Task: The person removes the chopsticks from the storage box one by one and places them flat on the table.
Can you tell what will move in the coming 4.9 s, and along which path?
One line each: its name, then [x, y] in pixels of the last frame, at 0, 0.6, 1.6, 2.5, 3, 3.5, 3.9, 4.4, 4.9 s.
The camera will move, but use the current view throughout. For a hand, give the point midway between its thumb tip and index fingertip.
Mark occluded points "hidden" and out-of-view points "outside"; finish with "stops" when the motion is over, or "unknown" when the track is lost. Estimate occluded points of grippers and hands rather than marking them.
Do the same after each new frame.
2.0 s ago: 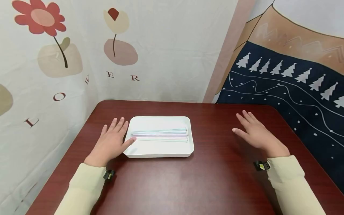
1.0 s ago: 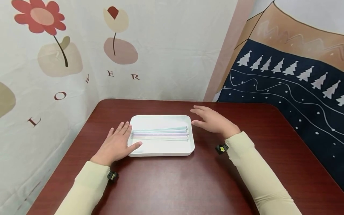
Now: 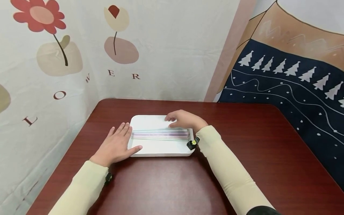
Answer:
right hand: [162, 124] [155, 126] stops

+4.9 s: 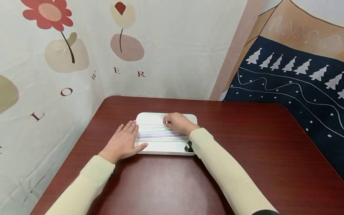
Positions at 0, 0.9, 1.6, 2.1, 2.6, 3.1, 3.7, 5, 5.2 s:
pale green chopstick: [166, 125] [171, 117] [205, 116] [230, 123] [232, 127] stops
right hand: [160, 126] [166, 117] [201, 117] [225, 124] [227, 128] [227, 129] [210, 119] [161, 128] [161, 129]

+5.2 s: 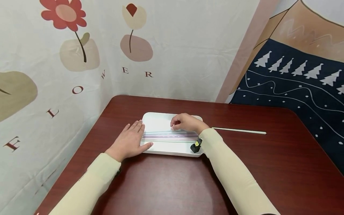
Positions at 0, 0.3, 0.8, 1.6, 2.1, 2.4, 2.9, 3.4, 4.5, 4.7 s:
light blue chopstick: [171, 131] [171, 131] [171, 129] [172, 128] [172, 124] [175, 122] [192, 122] [215, 123] [244, 136] [244, 136]
right hand: [167, 129] [166, 131] [167, 129] [167, 129] [167, 124] [170, 122] [186, 121] [210, 123] [237, 135] [237, 136]

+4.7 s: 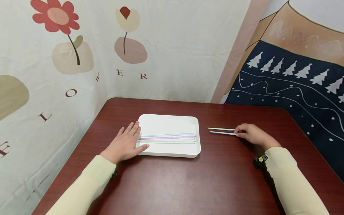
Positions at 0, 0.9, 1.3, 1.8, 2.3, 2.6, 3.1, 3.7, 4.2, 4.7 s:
right hand: [232, 135] [231, 136] [220, 129] [190, 122] [167, 123] [161, 129] stops

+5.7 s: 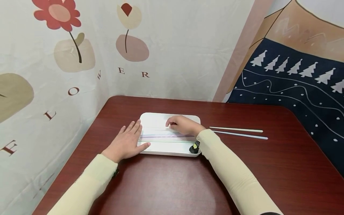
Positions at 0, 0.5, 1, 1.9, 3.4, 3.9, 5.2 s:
cream white chopstick: [168, 127] [170, 124] [185, 117] [232, 130] [240, 139] stops
right hand: [164, 127] [166, 123] [181, 118] [228, 131] [234, 139] [233, 136] [167, 124]

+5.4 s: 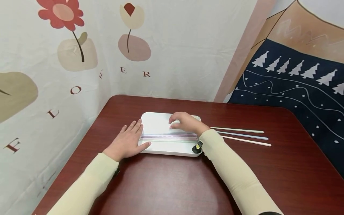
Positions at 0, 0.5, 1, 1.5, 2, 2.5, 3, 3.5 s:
light blue chopstick: [169, 134] [169, 134] [169, 133] [169, 132] [169, 131] [169, 129] [170, 126] [171, 121]

